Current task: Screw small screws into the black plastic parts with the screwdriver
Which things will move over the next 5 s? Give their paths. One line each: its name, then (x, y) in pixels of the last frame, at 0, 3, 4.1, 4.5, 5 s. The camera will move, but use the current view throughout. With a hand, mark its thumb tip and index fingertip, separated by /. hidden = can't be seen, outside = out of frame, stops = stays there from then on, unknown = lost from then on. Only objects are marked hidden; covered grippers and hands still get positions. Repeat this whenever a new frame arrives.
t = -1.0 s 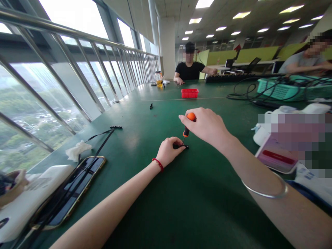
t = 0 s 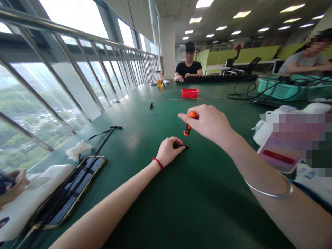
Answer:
orange and black screwdriver: (189, 125) (190, 130) (197, 124) stops
right hand: (183, 117)/(190, 124) (182, 128)/(188, 138) (193, 120)/(195, 117) (195, 118)/(196, 118) (191, 116)/(196, 123)

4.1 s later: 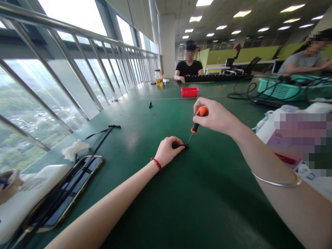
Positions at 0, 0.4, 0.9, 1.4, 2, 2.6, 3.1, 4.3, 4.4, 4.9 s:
orange and black screwdriver: (197, 123) (198, 123) (198, 123) (197, 124) (196, 124) (198, 124) (198, 124) (183, 138) stops
left hand: (183, 147)/(182, 147) (184, 147)/(183, 147) (183, 148)/(183, 147) (183, 147)/(183, 147) (184, 147)/(183, 147) (183, 148)/(183, 147) (183, 147)/(183, 146) (178, 144)/(177, 144) stops
right hand: (194, 120)/(195, 116) (195, 117)/(196, 117) (191, 116)/(196, 122) (192, 120)/(195, 121) (191, 120)/(194, 122) (192, 116)/(196, 120) (191, 118)/(195, 124) (183, 144)/(182, 143) stops

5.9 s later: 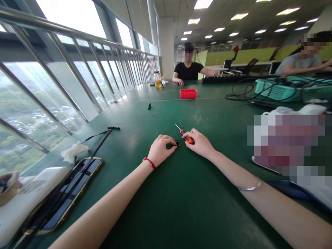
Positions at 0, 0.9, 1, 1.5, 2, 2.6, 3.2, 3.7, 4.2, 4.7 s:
orange and black screwdriver: (185, 136) (185, 136) (185, 136) (185, 136) (185, 135) (199, 120) (193, 129) (191, 131) (188, 128) (192, 129)
small black plastic part: (173, 145) (127, 141) (127, 141) (127, 142) (126, 142) (175, 144) (179, 145) stops
left hand: (175, 147)/(176, 147) (124, 138)/(122, 139) (123, 139)/(122, 139) (128, 140)/(127, 141) (128, 140)/(126, 140) (175, 146)/(178, 145) (182, 148)/(184, 146) stops
right hand: (186, 143)/(183, 139) (186, 143)/(183, 140) (186, 143)/(183, 140) (186, 143)/(183, 141) (186, 144)/(183, 139) (198, 116)/(203, 117) (189, 125)/(195, 126) (187, 127)/(191, 128) (185, 127)/(189, 121) (184, 124)/(192, 116)

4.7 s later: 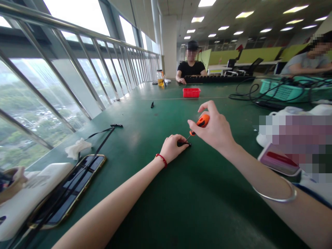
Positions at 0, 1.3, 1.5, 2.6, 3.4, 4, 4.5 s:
right hand: (189, 122)/(197, 114) (190, 117)/(194, 120) (189, 119)/(193, 118) (185, 121)/(190, 118) (199, 114)/(202, 122) (195, 117)/(199, 121) (195, 116)/(197, 116)

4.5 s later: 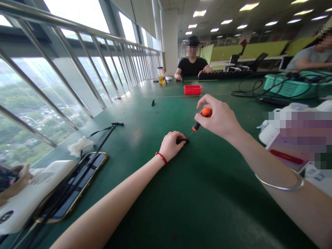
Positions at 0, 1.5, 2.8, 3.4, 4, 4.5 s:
right hand: (195, 114)/(198, 113) (198, 113)/(201, 117) (202, 117)/(204, 116) (201, 111)/(202, 116) (201, 110)/(203, 118) (200, 114)/(202, 116)

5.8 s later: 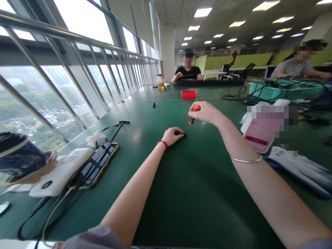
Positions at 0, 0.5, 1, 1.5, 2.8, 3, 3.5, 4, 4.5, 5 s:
orange and black screwdriver: (193, 118) (194, 119) (192, 130) (189, 131) (191, 129) (191, 129) (197, 125) (200, 126) stops
small black plastic part: (181, 133) (181, 134) (182, 134) (182, 134) (182, 133) (182, 133) (182, 134) (180, 136) (137, 136) (135, 136)
left hand: (183, 135)/(183, 135) (183, 135)/(183, 135) (183, 135)/(183, 134) (183, 135)/(184, 135) (184, 134)/(184, 133) (184, 134)/(184, 133) (182, 134)/(182, 133) (182, 138)/(182, 138) (139, 135)/(138, 135) (133, 133)/(132, 133)
right hand: (189, 113)/(190, 114) (189, 111)/(190, 118) (189, 134)/(189, 131) (187, 136)/(187, 135) (187, 135)/(187, 133) (188, 134)/(187, 134) (193, 129)/(193, 129) (198, 129)/(197, 129) stops

